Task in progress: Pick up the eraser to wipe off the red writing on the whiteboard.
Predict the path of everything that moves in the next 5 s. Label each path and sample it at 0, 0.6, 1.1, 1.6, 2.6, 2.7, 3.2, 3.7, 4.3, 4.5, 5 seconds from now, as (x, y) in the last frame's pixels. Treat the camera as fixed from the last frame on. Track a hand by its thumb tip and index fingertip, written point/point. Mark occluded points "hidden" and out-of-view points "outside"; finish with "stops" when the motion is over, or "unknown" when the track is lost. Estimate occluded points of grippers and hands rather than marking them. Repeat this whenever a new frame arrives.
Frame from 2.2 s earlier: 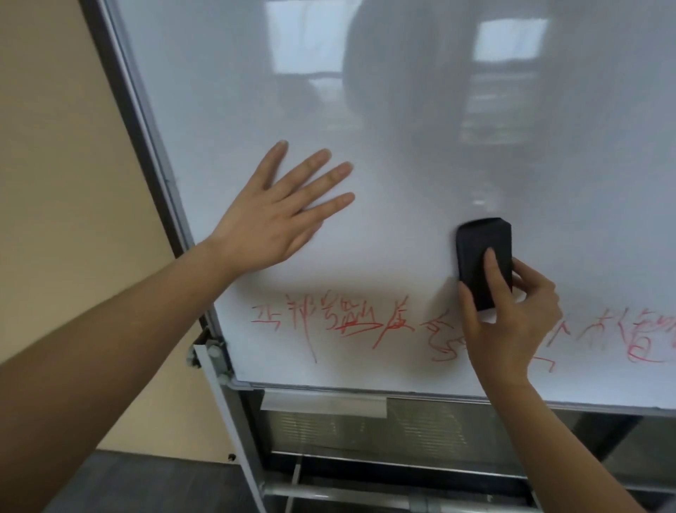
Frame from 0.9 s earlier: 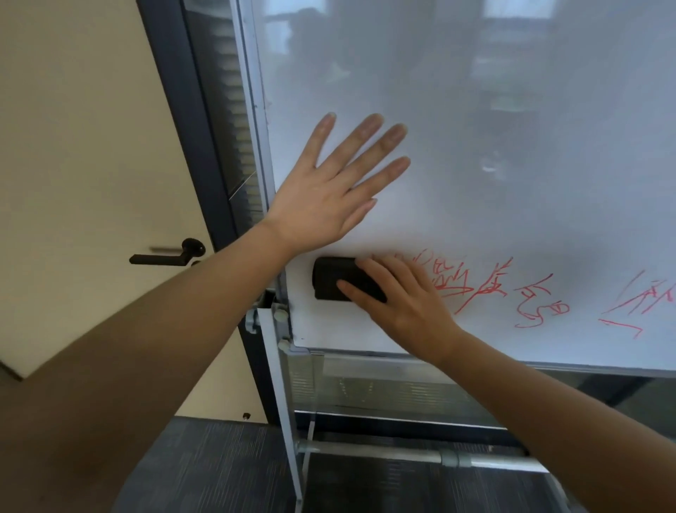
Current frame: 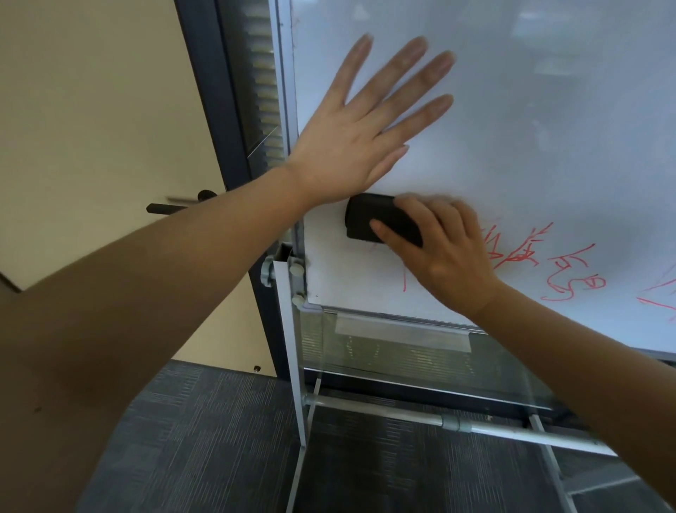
black whiteboard eraser: (387, 220) (385, 248) (398, 250) (436, 214) (456, 200) (446, 220) (425, 307) (467, 209) (495, 261) (493, 288) (525, 230)
left hand: (410, 133)/(450, 78) (407, 130)/(446, 75) (408, 128)/(452, 75) (412, 143)/(455, 97) (412, 146)/(451, 100) (408, 144)/(448, 98) (413, 145)/(450, 101) (411, 142)/(449, 97) (414, 149)/(453, 97) (412, 150)/(449, 97) (419, 156)/(451, 104)
right hand: (407, 221)/(382, 206) (412, 247)/(378, 234) (423, 252)/(393, 239) (460, 217)/(435, 201) (473, 210)/(458, 188) (464, 227)/(445, 210) (450, 316)/(418, 303) (496, 213)/(469, 195) (520, 262)/(491, 251) (521, 288)/(487, 281) (549, 229)/(525, 220)

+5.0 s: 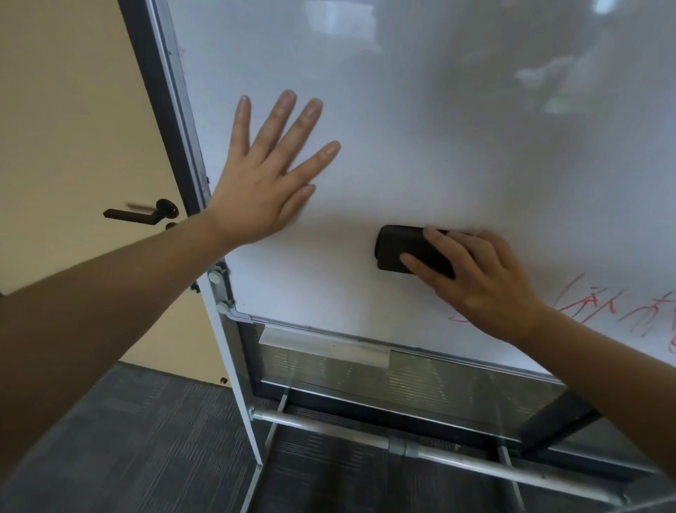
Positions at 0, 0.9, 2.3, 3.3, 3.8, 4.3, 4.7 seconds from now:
black whiteboard eraser: (416, 251) (473, 250) (503, 302) (558, 299) (596, 300) (596, 326) (618, 335)
left hand: (313, 176)/(330, 130) (328, 189)/(336, 128) (539, 175)/(605, 136) (530, 179)/(590, 139) (529, 178)/(588, 137) stops
right hand: (441, 251)/(412, 241) (493, 251)/(470, 241) (525, 305)/(494, 292) (583, 297)/(554, 288) (632, 300)/(589, 289) (612, 328)/(584, 318) (649, 331)/(606, 329)

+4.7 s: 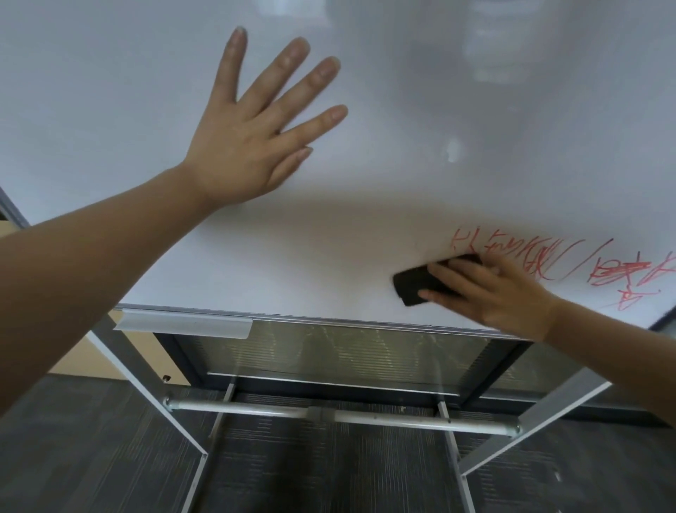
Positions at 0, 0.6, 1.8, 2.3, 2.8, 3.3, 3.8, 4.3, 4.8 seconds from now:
black whiteboard eraser: (434, 279) (463, 273) (573, 252) (490, 268) (508, 288) (522, 314) (529, 270) (673, 275) (618, 278)
left hand: (308, 134)/(340, 84) (309, 132)/(340, 83) (486, 128)/(548, 85) (494, 132)/(560, 88) (485, 130)/(548, 87) (490, 132)/(552, 89) (493, 136)/(555, 93) (494, 129)/(551, 85) (489, 127)/(545, 85)
right hand: (458, 273)/(424, 275) (482, 271)/(454, 269) (532, 254)/(589, 239) (483, 292)/(502, 260) (474, 291)/(526, 279) (494, 315)/(534, 311) (495, 272)/(550, 263) (652, 275)/outside (604, 268)/(642, 284)

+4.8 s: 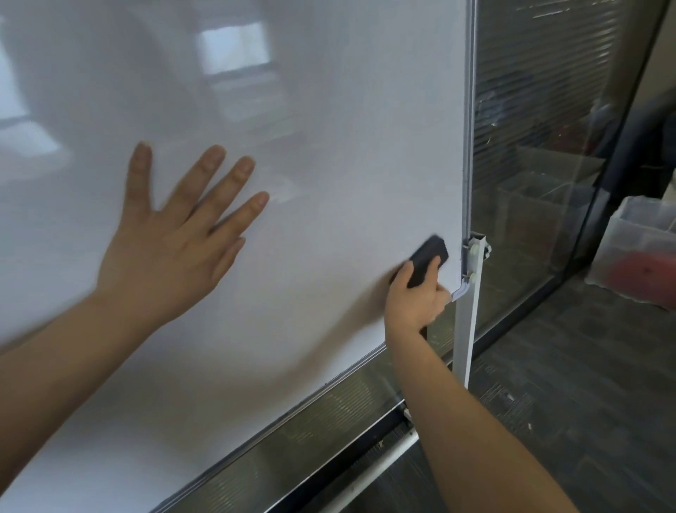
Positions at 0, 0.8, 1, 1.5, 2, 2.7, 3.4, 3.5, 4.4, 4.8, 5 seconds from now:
black whiteboard eraser: (421, 262) (431, 267) (430, 286) (319, 284) (411, 251) (273, 219) outside outside outside outside outside
right hand: (408, 261)/(437, 256) (428, 262)/(448, 262) (428, 280)/(442, 283) (313, 307)/(321, 267) (397, 262)/(424, 242) (254, 240)/(281, 200) outside outside outside outside outside

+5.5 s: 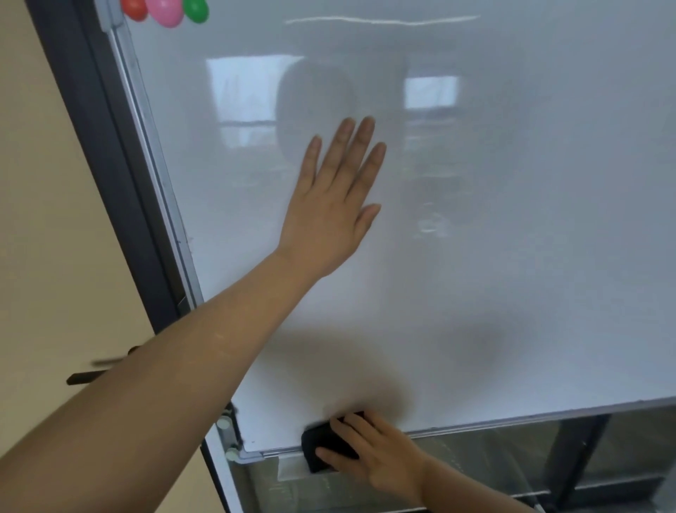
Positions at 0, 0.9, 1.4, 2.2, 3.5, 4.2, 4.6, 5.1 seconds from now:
black whiteboard eraser: (335, 442) outside outside outside (608, 172) outside (599, 149) (504, 214)
left hand: (374, 199)/(375, 140) (373, 200)/(374, 146) (398, 188)/(397, 131) (527, 137)/(541, 79) (519, 133)/(533, 77) (525, 130)/(537, 75) (499, 147)/(515, 96) (443, 190)/(465, 146)
right hand: (344, 433)/(321, 432) outside outside outside (594, 192)/(609, 153) outside (585, 165)/(599, 124) (498, 229)/(505, 198)

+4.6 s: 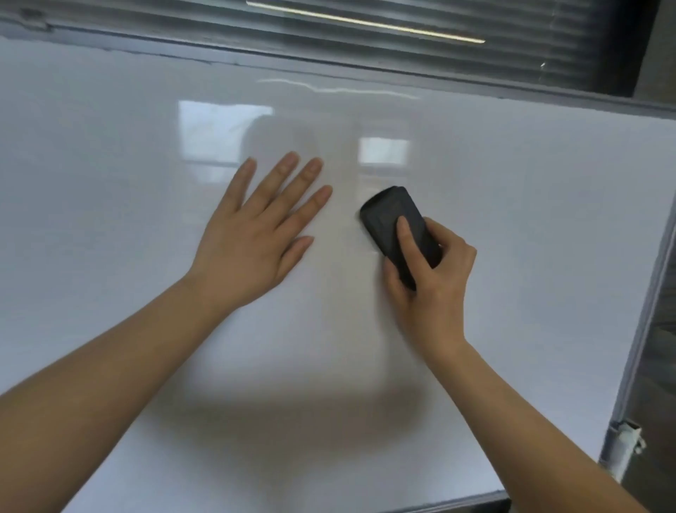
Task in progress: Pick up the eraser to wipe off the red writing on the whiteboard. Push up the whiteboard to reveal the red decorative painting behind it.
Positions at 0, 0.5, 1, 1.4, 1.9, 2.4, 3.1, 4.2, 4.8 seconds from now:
black whiteboard eraser: (400, 235) (306, 295) (203, 372) (124, 433) (113, 406) (104, 429) outside outside hidden
left hand: (308, 223)/(320, 175) (251, 262)/(270, 219) (179, 310)/(204, 270) (129, 343)/(159, 302) (128, 391)/(143, 340) (113, 411)/(121, 351) (111, 488)/(147, 441) (145, 451)/(181, 425) (235, 222)/(246, 160)
right hand: (397, 248)/(406, 210) (316, 307)/(313, 276) (226, 373)/(209, 351) (152, 446)/(145, 405) (166, 400)/(156, 371) (121, 452)/(147, 386) outside outside/(153, 502) (300, 202)/(304, 145)

